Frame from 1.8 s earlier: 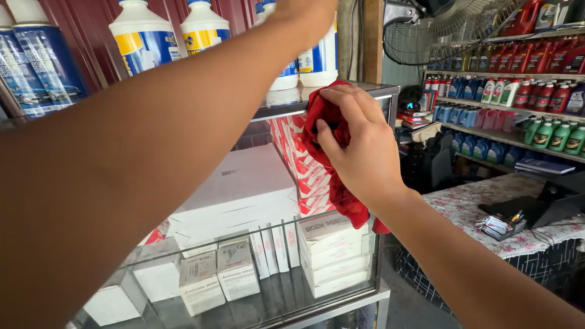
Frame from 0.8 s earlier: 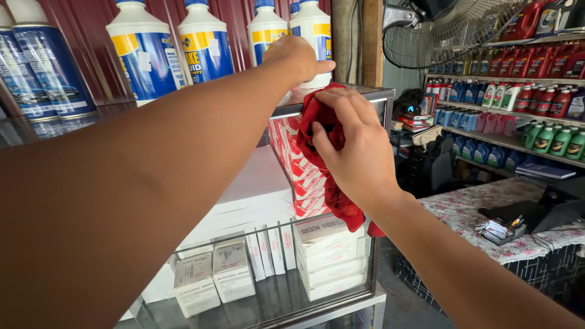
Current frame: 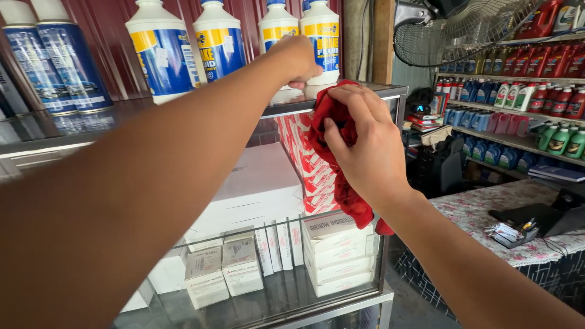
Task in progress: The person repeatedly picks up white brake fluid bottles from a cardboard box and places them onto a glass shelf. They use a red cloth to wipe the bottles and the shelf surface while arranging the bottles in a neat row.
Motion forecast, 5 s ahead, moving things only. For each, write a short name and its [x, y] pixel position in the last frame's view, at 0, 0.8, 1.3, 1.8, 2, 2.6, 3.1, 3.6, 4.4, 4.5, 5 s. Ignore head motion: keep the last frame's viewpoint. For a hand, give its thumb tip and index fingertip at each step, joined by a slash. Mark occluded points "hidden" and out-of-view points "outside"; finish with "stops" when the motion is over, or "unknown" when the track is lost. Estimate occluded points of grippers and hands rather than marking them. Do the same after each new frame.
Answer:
red cloth: [342, 154] [337, 166] [336, 163] [335, 163] stops
white brake fluid bottle: [321, 43] [311, 52] [311, 52] [311, 52] [311, 52] hidden hidden hidden hidden hidden hidden
white brake fluid bottle: [163, 52] [160, 68] [267, 55] [293, 49] [296, 48] [314, 46] [328, 44] stops
white brake fluid bottle: [218, 43] [218, 43] [218, 43] [218, 43] [218, 43] [218, 43] [218, 43] [215, 55] [253, 53] [261, 52] [265, 52]
left hand: [319, 72]/[303, 72] [192, 82]/[174, 77] [288, 70]/[276, 68] [300, 60]/[286, 54] [320, 68]/[290, 72] [333, 67]/[310, 62] [338, 62]/[324, 50] [236, 58]/[204, 71] [263, 56]/[246, 51] [259, 53]/[246, 50] [278, 62]/[243, 56]

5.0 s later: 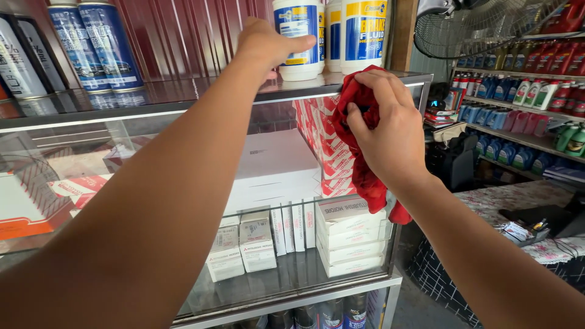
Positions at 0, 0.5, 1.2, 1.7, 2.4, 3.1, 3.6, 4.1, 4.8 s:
red cloth: [362, 142] [362, 141] [364, 142] [366, 145] [370, 142] [400, 138] [358, 142] [223, 232] outside
white brake fluid bottle: [298, 35] [302, 35] [321, 32] [319, 30] [322, 30] [331, 30] [331, 30] hidden hidden
left hand: [310, 45]/[274, 40] [324, 36]/[285, 38] [328, 40]/[290, 25] [335, 53]/[299, 46] [320, 55]/[308, 42] [303, 19]/[302, 34] [307, 31]/[304, 38] [216, 287]/[184, 234] outside
right hand: [353, 109]/[361, 79] [351, 108]/[361, 78] [353, 108]/[363, 78] [355, 109]/[364, 79] [359, 99]/[367, 80] [380, 71]/[373, 69] [360, 79]/[351, 66] [246, 172]/[233, 192] outside

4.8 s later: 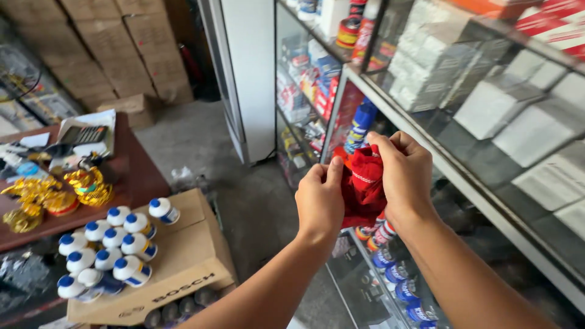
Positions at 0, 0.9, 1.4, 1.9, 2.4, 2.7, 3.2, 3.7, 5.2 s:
red cloth: [362, 186] [185, 180] [175, 189] [179, 182] [182, 184] [187, 200] [186, 205] stops
white brake fluid bottle: [140, 226] [140, 226] [140, 226] [140, 226] [159, 185] [158, 187] [155, 187] [137, 159] [150, 148]
white brake fluid bottle: [165, 211] [165, 211] [165, 211] [170, 180] [177, 184] [181, 184] [177, 184] [177, 158] [182, 141]
left hand: [336, 157]/[340, 174] [148, 181]/[141, 176] [140, 196]/[137, 184] [154, 198]/[159, 189] [163, 189]/[156, 181] [161, 192]/[158, 183] [158, 191]/[155, 183] [140, 147]/[144, 148] [169, 213]/[160, 198]
right hand: [373, 131]/[382, 155] [180, 162]/[185, 154] [168, 187]/[166, 170] [171, 182]/[168, 172] [175, 184]/[179, 172] [178, 192]/[198, 181] [172, 193]/[179, 173] [177, 134]/[181, 146] [200, 126]/[172, 132]

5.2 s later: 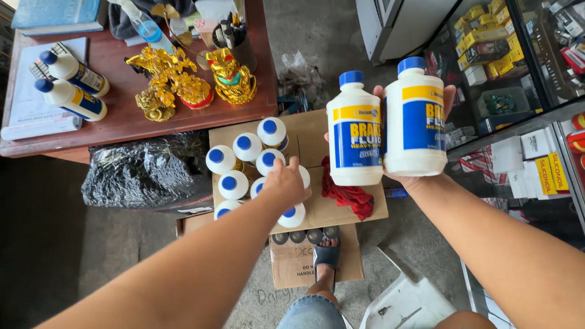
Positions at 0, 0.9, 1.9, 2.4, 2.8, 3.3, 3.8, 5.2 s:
white brake fluid bottle: [355, 133] [366, 159] hidden hidden hidden hidden hidden hidden
white brake fluid bottle: [415, 121] [431, 161] hidden hidden hidden hidden hidden hidden
right hand: [459, 85]/[399, 92] [476, 131]/[415, 129] unknown

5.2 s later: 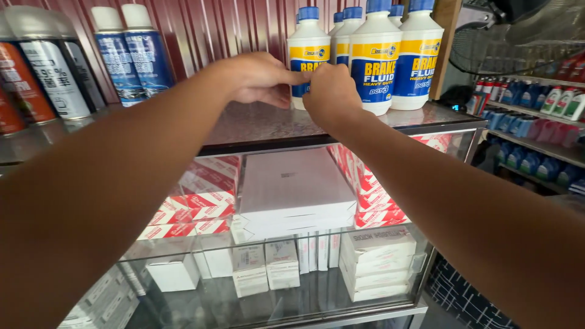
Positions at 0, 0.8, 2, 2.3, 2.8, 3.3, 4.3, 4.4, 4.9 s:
left hand: [304, 79]/[300, 84] [290, 90]/[293, 85] [130, 228]/[125, 214] outside unknown
right hand: [308, 96]/[317, 85] [316, 104]/[321, 95] [131, 235]/[138, 226] outside unknown

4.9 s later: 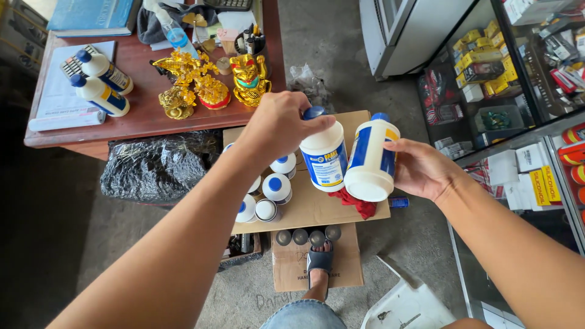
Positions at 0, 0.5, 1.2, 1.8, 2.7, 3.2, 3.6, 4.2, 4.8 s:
white brake fluid bottle: [373, 159] [383, 165] [351, 189] [351, 191] [504, 216] outside hidden hidden hidden
white brake fluid bottle: [324, 151] [345, 142] [376, 156] [385, 155] outside hidden hidden hidden hidden
blue spray can with white cap: [266, 210] [266, 210] [266, 210] [275, 214] [468, 113] hidden hidden hidden hidden
left hand: [333, 120]/[302, 120] [350, 93]/[321, 106] [357, 87]/[338, 122] [277, 215]/[270, 198] [457, 95]/[432, 47] unknown
right hand: [390, 136]/[367, 141] [388, 148]/[378, 140] [405, 121]/[345, 146] [415, 127]/[348, 143] outside/[552, 155] unknown

